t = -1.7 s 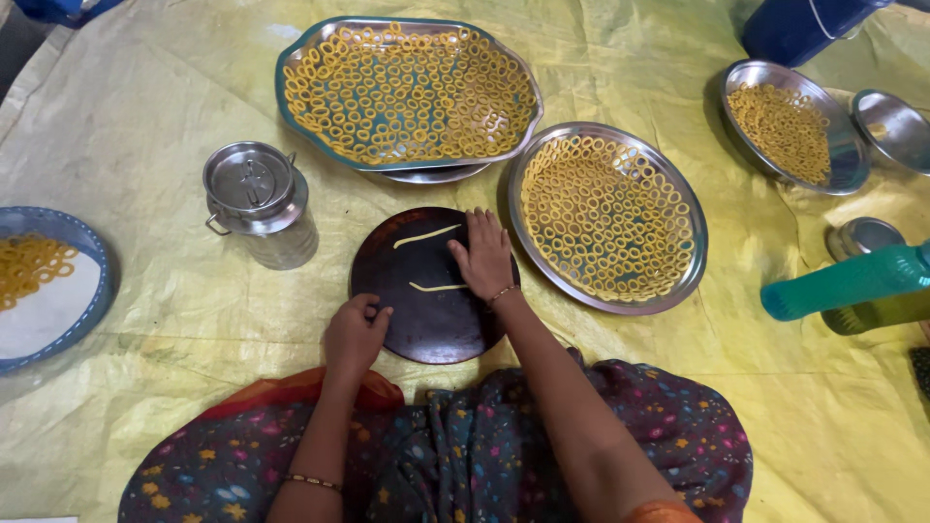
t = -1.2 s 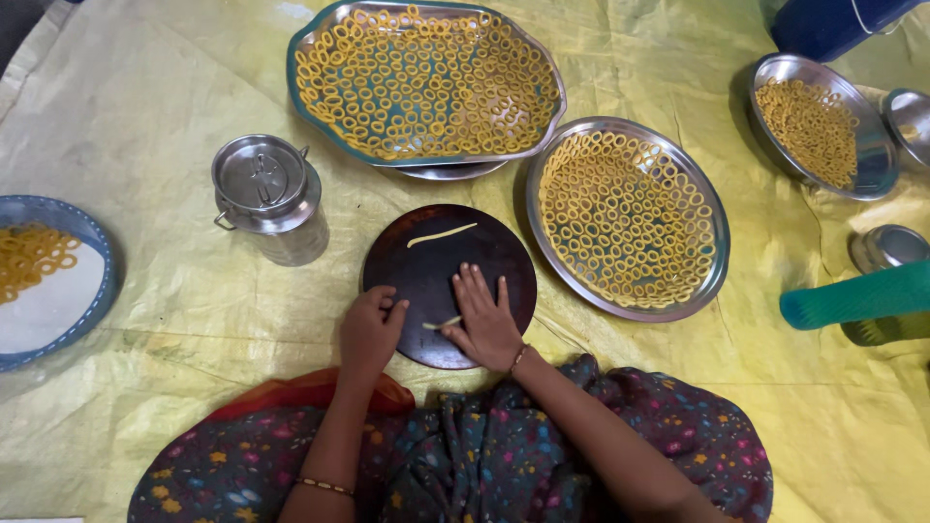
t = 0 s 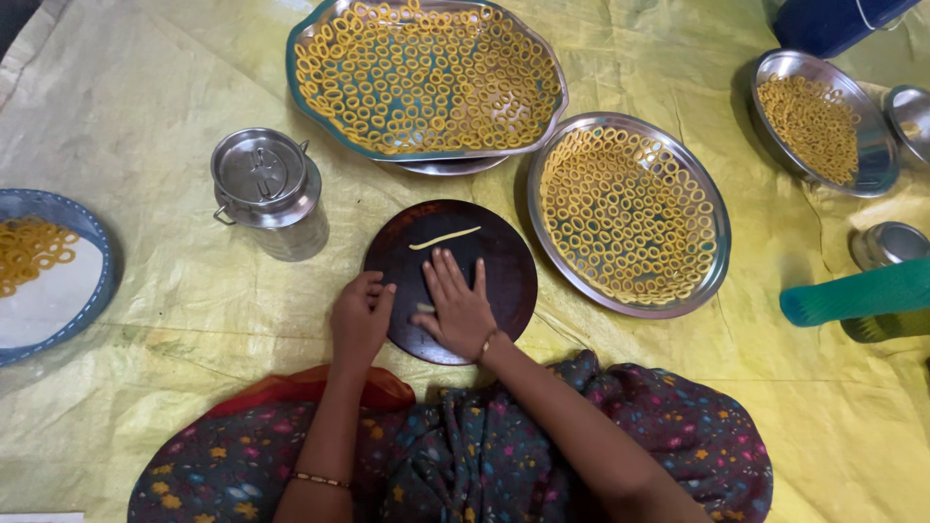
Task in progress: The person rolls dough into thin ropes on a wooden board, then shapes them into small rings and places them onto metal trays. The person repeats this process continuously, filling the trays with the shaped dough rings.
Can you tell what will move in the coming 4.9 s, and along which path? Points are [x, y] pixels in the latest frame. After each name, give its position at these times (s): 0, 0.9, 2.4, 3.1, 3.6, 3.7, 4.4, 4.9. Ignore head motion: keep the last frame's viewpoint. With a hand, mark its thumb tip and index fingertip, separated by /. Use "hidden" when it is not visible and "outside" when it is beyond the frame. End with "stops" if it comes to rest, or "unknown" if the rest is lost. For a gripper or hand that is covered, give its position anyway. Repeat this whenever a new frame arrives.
thin yellow dough rope shaped into a ring: [433, 309] [452, 298] [446, 283] [453, 291] [456, 313] [456, 313] [439, 294] [442, 299]
left hand: [391, 286]/[379, 275] [376, 281]/[366, 271] [379, 284]/[368, 273] [382, 288]/[372, 278] [396, 297]/[377, 274] [417, 310]/[394, 277] [495, 285]/[482, 236] [482, 301]/[479, 293]
right hand: [411, 316]/[430, 262] [396, 311]/[417, 257] [429, 314]/[450, 263] [442, 324]/[463, 274] [477, 354]/[497, 301] [505, 334]/[532, 290] [524, 290]/[545, 260] [513, 295]/[519, 275]

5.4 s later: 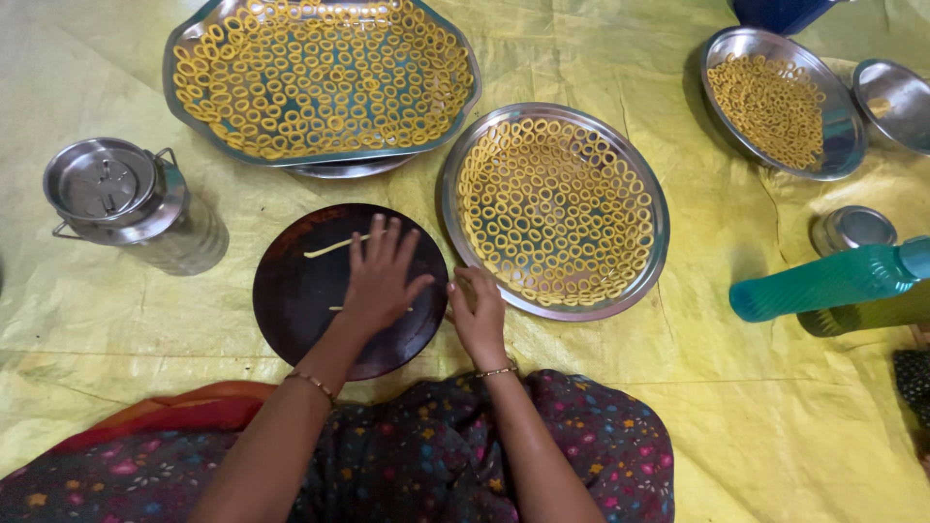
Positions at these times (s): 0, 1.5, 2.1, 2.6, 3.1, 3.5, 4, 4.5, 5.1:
thin yellow dough rope shaped into a ring: [371, 308] [378, 329] [375, 322] [395, 317] [375, 312] [381, 318] [371, 318] [374, 334] [397, 318]
left hand: [432, 279]/[413, 231] [355, 338]/[349, 309] [356, 326]/[353, 318] [381, 337]/[390, 340] [366, 318]/[372, 314] [375, 327]/[378, 319] [361, 324]/[371, 323] [365, 329]/[372, 338] [358, 325]/[350, 312]
right hand: [452, 285]/[460, 270] [411, 333]/[410, 313] [404, 320]/[405, 315] [407, 306]/[406, 292] [388, 327]/[384, 293] [384, 322]/[387, 287] [390, 312]/[393, 293] [375, 339]/[372, 327] [399, 319]/[401, 304]

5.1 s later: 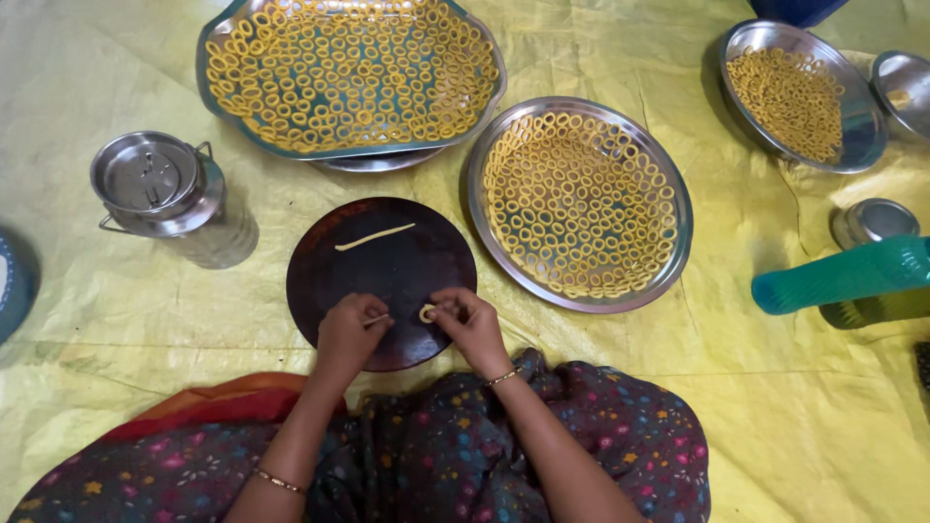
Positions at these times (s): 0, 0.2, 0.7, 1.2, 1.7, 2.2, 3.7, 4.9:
thin yellow dough rope shaped into a ring: [427, 312] [428, 310] [420, 315] [416, 318] [418, 320] [412, 316] [368, 305] [394, 296]
left hand: [389, 319]/[382, 306] [395, 312]/[390, 297] [415, 318]/[410, 311] [409, 318]/[408, 313] [405, 318]/[412, 323] [402, 315]/[409, 317] [354, 306]/[366, 305] [390, 306]/[395, 297]
right hand: [431, 314]/[432, 299] [434, 310]/[437, 285] [431, 307]/[426, 283] [423, 317]/[420, 287] [422, 313]/[420, 286] [422, 308]/[424, 274] [419, 314]/[418, 300] [418, 325]/[417, 310]

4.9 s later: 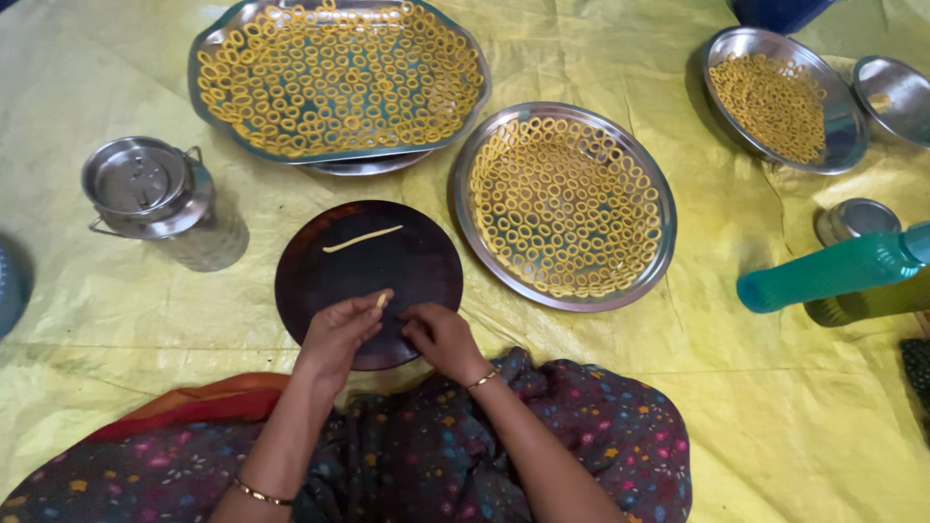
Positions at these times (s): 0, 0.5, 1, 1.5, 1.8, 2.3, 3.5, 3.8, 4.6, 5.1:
thin yellow dough rope shaped into a ring: [382, 301] [495, 253] [496, 247] [496, 242] hidden hidden hidden hidden hidden hidden
long yellow dough rope: [362, 238] [362, 238] [362, 238] [362, 238] [362, 238] [362, 238] [362, 238] [371, 250] [364, 279] [346, 274]
short yellow dough piece: hidden [360, 326] [360, 326] [360, 326] [360, 326] [353, 324] [386, 235] [390, 239] [387, 282] [363, 259]
left hand: [378, 311]/[383, 302] [507, 262]/[500, 256] [489, 256]/[493, 250] [473, 246]/[482, 239] [367, 266]/[362, 256] [353, 329]/[348, 321] [384, 242]/[379, 236] [384, 258]/[380, 235] [375, 293]/[370, 293] [354, 261]/[359, 266]
right hand: [406, 330]/[405, 315] [405, 346]/[406, 336] [521, 261]/[521, 260] [556, 249]/[556, 246] [518, 255]/[517, 250] [465, 282]/[467, 276] stops

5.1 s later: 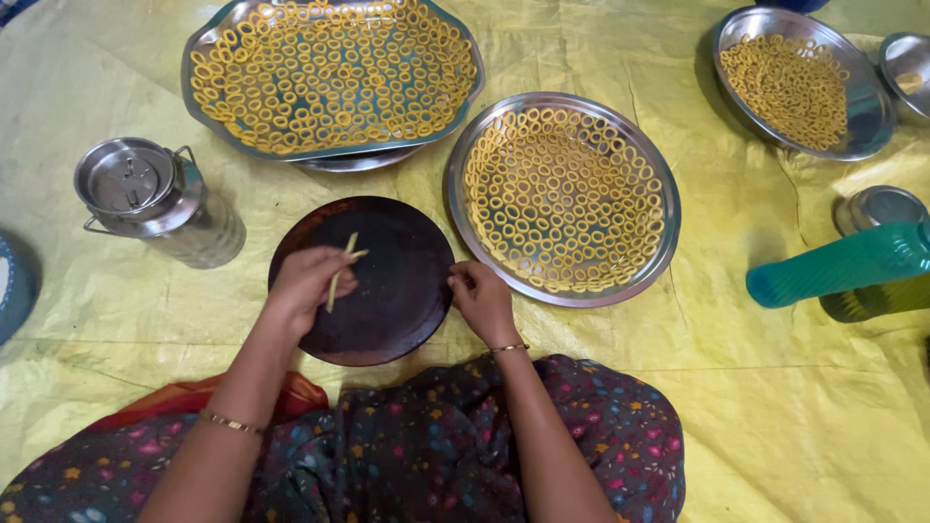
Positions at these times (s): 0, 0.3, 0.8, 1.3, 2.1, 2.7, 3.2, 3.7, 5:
long yellow dough rope: [340, 270] [370, 285] [371, 285] [387, 254] [367, 280] [366, 282] [361, 297] [353, 295] [375, 291]
short yellow dough piece: [355, 254] [379, 285] [378, 285] [390, 226] [373, 279] [386, 273] [389, 279] stops
left hand: [346, 257]/[353, 261] [372, 297]/[365, 288] [370, 292]/[368, 282] [373, 237]/[375, 237] [367, 291]/[368, 267] [381, 279]/[379, 265] [346, 309]/[342, 285] [335, 308]/[331, 293] [393, 266]/[397, 259]

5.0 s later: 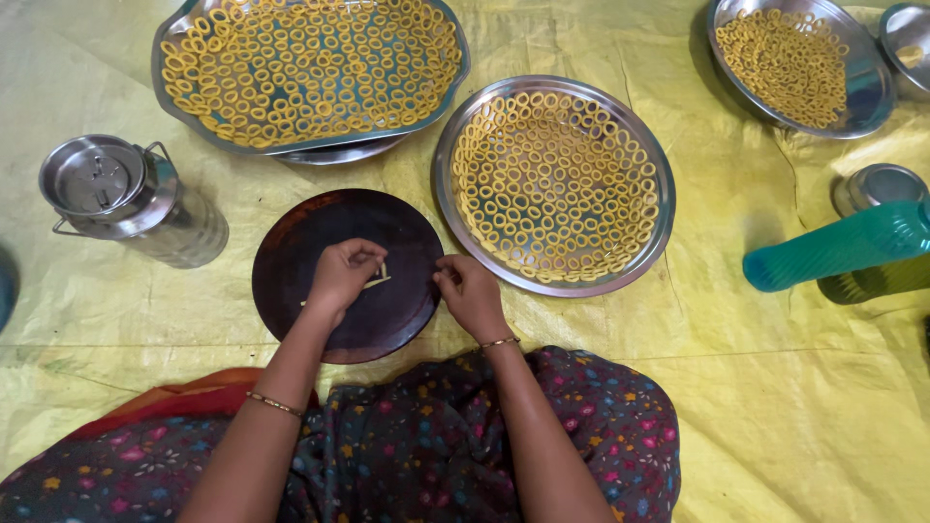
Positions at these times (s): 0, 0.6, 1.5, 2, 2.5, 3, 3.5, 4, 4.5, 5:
long yellow dough rope: [363, 286] [329, 301] [329, 301] [343, 292] [346, 292] [350, 290] [335, 300] [348, 305] [342, 291] [347, 303]
short yellow dough piece: [382, 269] [406, 281] [415, 290] [384, 273] [387, 279] hidden hidden hidden hidden hidden
left hand: [381, 260]/[385, 253] [400, 272]/[405, 268] [407, 292]/[408, 297] [378, 282]/[374, 278] [384, 286]/[377, 280] [393, 290]/[362, 252] [423, 250]/[395, 205] [434, 291]/[421, 239] [428, 254]/[408, 205] [437, 287]/[418, 233]
right hand: [436, 276]/[440, 262] [414, 290]/[415, 271] [421, 288]/[419, 267] [427, 279]/[427, 261] [425, 282]/[427, 264] [423, 282]/[425, 265] [429, 278]/[431, 264] [431, 271]/[429, 261] [446, 260]/[446, 253] [449, 256]/[448, 249]

